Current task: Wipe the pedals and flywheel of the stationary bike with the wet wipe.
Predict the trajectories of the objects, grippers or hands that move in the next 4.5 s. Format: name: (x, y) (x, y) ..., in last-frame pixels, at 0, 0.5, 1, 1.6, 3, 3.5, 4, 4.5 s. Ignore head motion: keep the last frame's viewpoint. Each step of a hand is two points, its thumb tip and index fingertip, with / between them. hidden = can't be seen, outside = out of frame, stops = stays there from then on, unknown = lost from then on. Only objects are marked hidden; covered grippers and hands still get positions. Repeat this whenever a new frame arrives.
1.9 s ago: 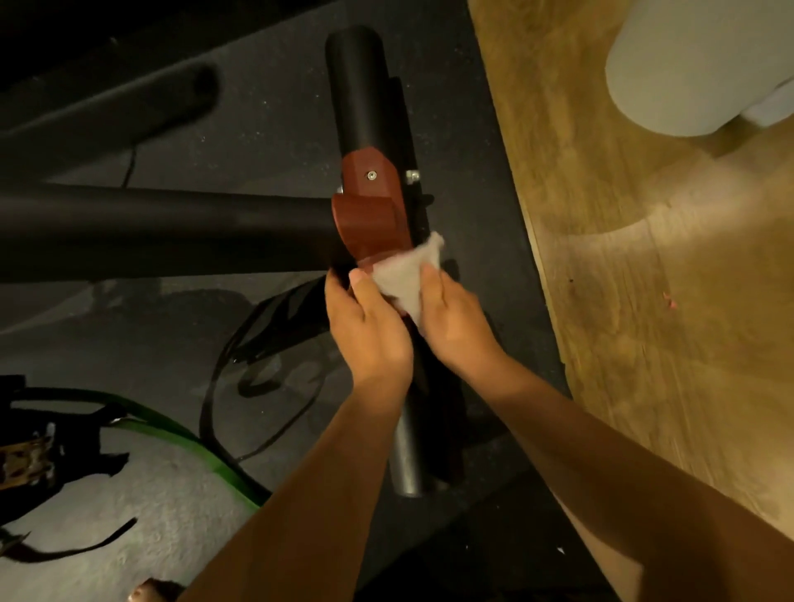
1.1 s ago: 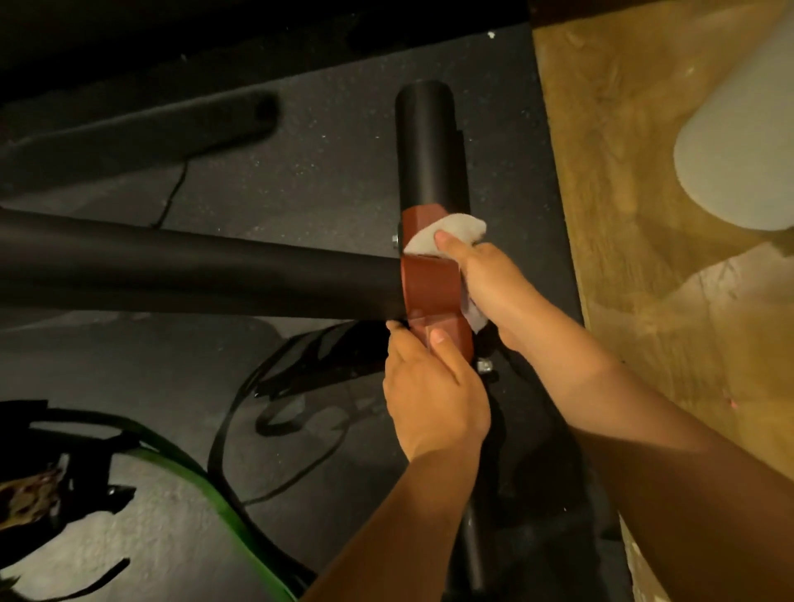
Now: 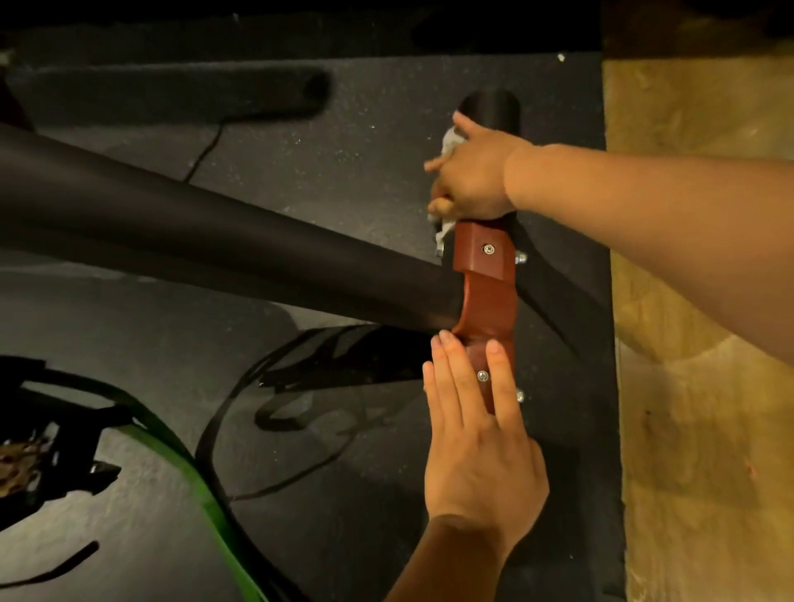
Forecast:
white wet wipe: (447, 186) (449, 125) (450, 120) (482, 250) hidden (341, 557) outside outside
left hand: (520, 442)/(476, 352) (521, 451)/(477, 351) (525, 457)/(476, 355) (520, 432)/(475, 338) (392, 540)/(420, 573) (326, 582)/(314, 551) outside outside
right hand: (434, 206)/(437, 202) (435, 176)/(440, 181) (452, 123)/(447, 115) (491, 251)/(452, 240) unknown

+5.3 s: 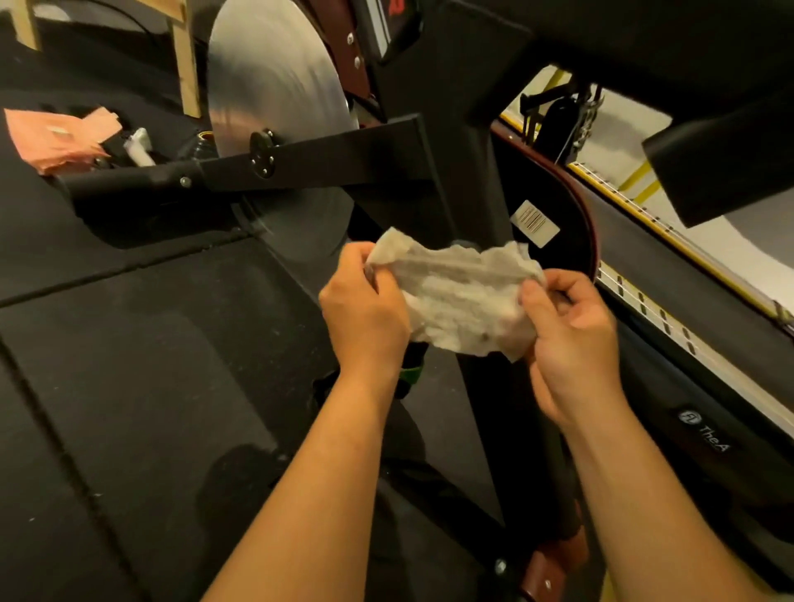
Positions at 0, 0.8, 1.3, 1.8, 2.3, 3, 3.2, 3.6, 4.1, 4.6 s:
white wet wipe: (459, 298) (434, 261) (430, 282) (396, 355) (397, 354) (399, 394) (400, 467) (378, 366) (394, 396) (377, 382)
black bike pedal with toe cage: (330, 390) (330, 390) (330, 390) (330, 390) (330, 390) (357, 389) (378, 402) (371, 393) (364, 385) (355, 377)
left hand: (379, 262)/(385, 261) (481, 266)/(444, 250) (470, 292)/(433, 266) (413, 382)/(420, 351) (414, 381)/(418, 351) (413, 472)/(416, 463) (387, 479)/(391, 468) (356, 415)/(350, 443) (383, 411)/(374, 410) (376, 405)/(381, 402)
right hand: (525, 282)/(530, 278) (516, 291)/(522, 303) (506, 296)/(523, 312) (507, 299)/(522, 314) (496, 305)/(506, 321) (414, 430)/(399, 415) (397, 465)/(390, 462) (389, 344)/(372, 343) (403, 406)/(382, 389) (395, 393)/(373, 381)

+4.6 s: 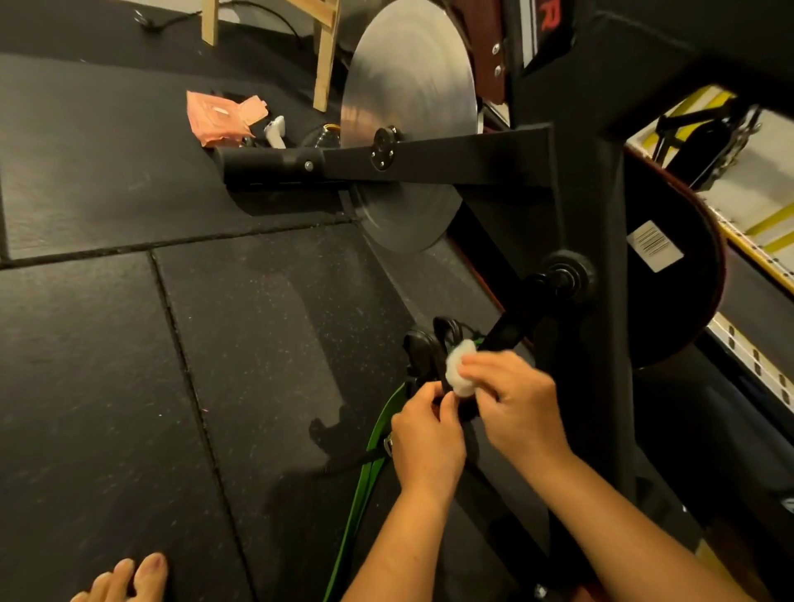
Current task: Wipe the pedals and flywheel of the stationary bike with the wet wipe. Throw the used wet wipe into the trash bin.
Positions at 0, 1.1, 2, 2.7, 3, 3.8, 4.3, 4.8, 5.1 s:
white wet wipe: (460, 369) (452, 306) hidden hidden hidden hidden hidden outside outside
black bike pedal with toe cage: (434, 362) (446, 359) (420, 399) stops
left hand: (454, 391)/(458, 390) (421, 316)/(410, 339) unknown
right hand: (475, 384)/(457, 367) (454, 309)/(435, 308) unknown

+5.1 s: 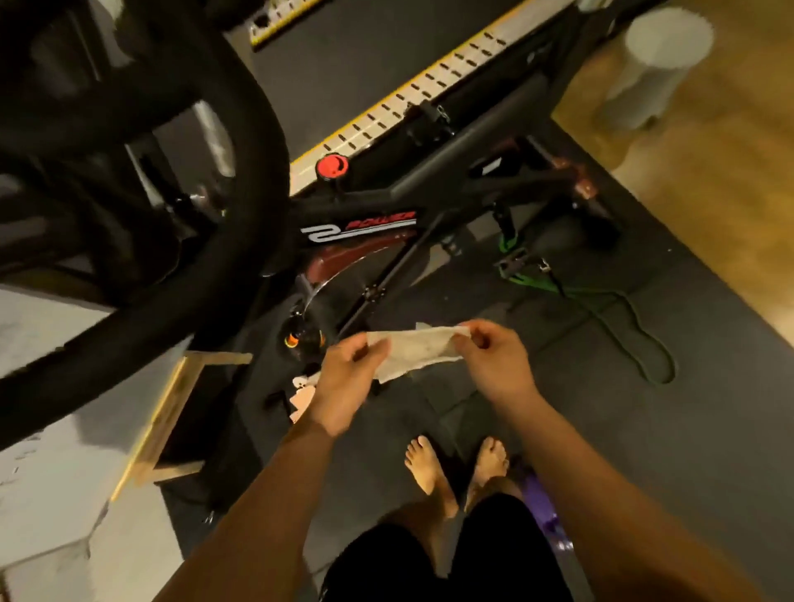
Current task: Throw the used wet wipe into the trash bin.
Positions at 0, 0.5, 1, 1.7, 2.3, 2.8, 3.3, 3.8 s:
white wet wipe: (417, 349) (395, 342) (354, 291) (336, 292) (330, 298) (342, 288) (375, 262) (379, 259)
left hand: (388, 343)/(397, 348) (375, 342)/(379, 337) (337, 292)/(336, 293) (314, 310)/(309, 297) (317, 293)/(311, 285) (310, 299)/(309, 301) (307, 308)/(304, 298) (313, 308)/(310, 296)
right hand: (455, 339)/(450, 339) (424, 335)/(419, 330) (370, 283)/(378, 281) (345, 283)/(345, 286) (327, 310)/(325, 297) (350, 289)/(346, 285) (384, 262)/(385, 258) (389, 257)/(389, 253)

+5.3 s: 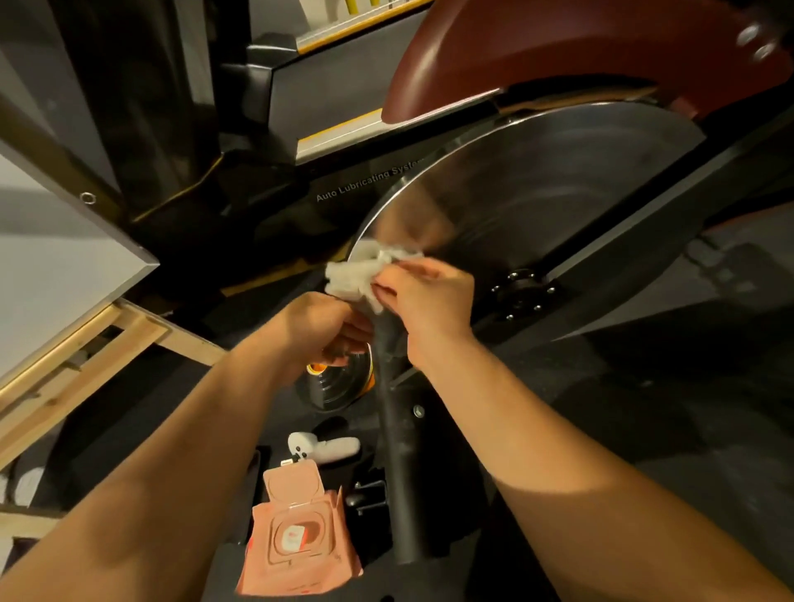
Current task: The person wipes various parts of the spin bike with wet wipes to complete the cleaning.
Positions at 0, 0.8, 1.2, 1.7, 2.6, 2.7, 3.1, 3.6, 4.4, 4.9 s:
white wet wipe: (362, 276) (445, 263) (477, 366) (529, 331) (626, 280) (760, 202) (654, 179) (589, 256) (549, 302) (511, 313)
left hand: (358, 321)/(373, 334) (390, 323)/(404, 323) (398, 276)/(392, 306) (407, 281)/(394, 306) (398, 284)/(397, 308) (398, 284)/(395, 313) (430, 327)/(431, 330) (501, 410)/(504, 399) (502, 346)/(504, 338) (413, 427)/(403, 433)
right hand: (375, 281)/(383, 275) (486, 261)/(486, 255) (490, 379)/(494, 370) (548, 313)/(542, 316) (643, 253)/(645, 258) (744, 198)/(723, 201) (646, 205)/(641, 183) (616, 269)/(583, 244) (563, 287)/(562, 290) (518, 326)/(514, 315)

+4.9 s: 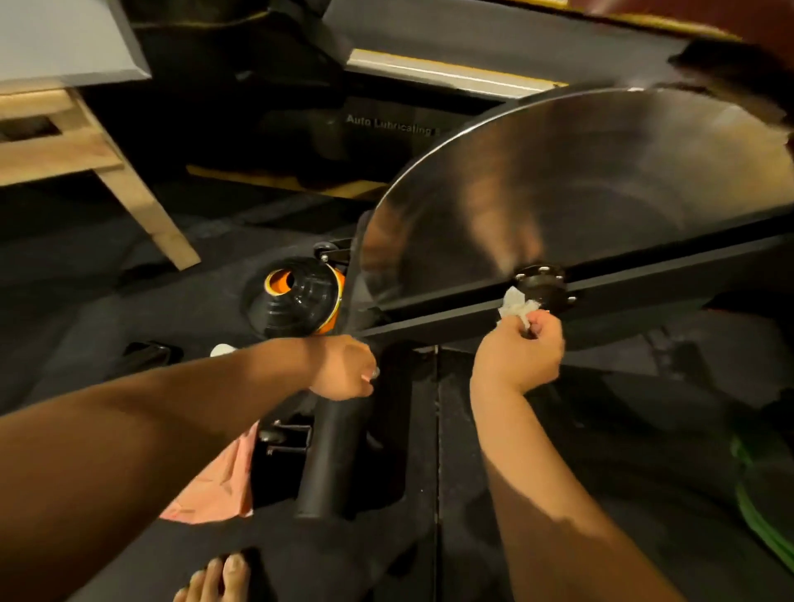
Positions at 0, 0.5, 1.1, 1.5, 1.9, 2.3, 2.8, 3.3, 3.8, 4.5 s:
white wet wipe: (517, 308) (371, 341) (344, 366) (334, 376) (336, 374) (330, 380) (374, 465) (328, 420) (345, 382) (335, 362)
left hand: (371, 382)/(355, 385) (325, 387)/(330, 369) (310, 405)/(321, 387) (335, 422)/(335, 411) (292, 371)/(294, 379) (279, 389)/(284, 395) (289, 409)/(300, 413) (320, 411)/(323, 403) (351, 409)/(329, 379) (329, 374)/(333, 357)
right hand: (517, 323)/(520, 310) (375, 351)/(373, 353) (353, 376)/(354, 388) (348, 399)/(335, 401) (341, 390)/(329, 391) (327, 401)/(321, 395) (365, 492)/(362, 468) (306, 478)/(318, 437) (376, 413)/(369, 381) (332, 400)/(361, 405)

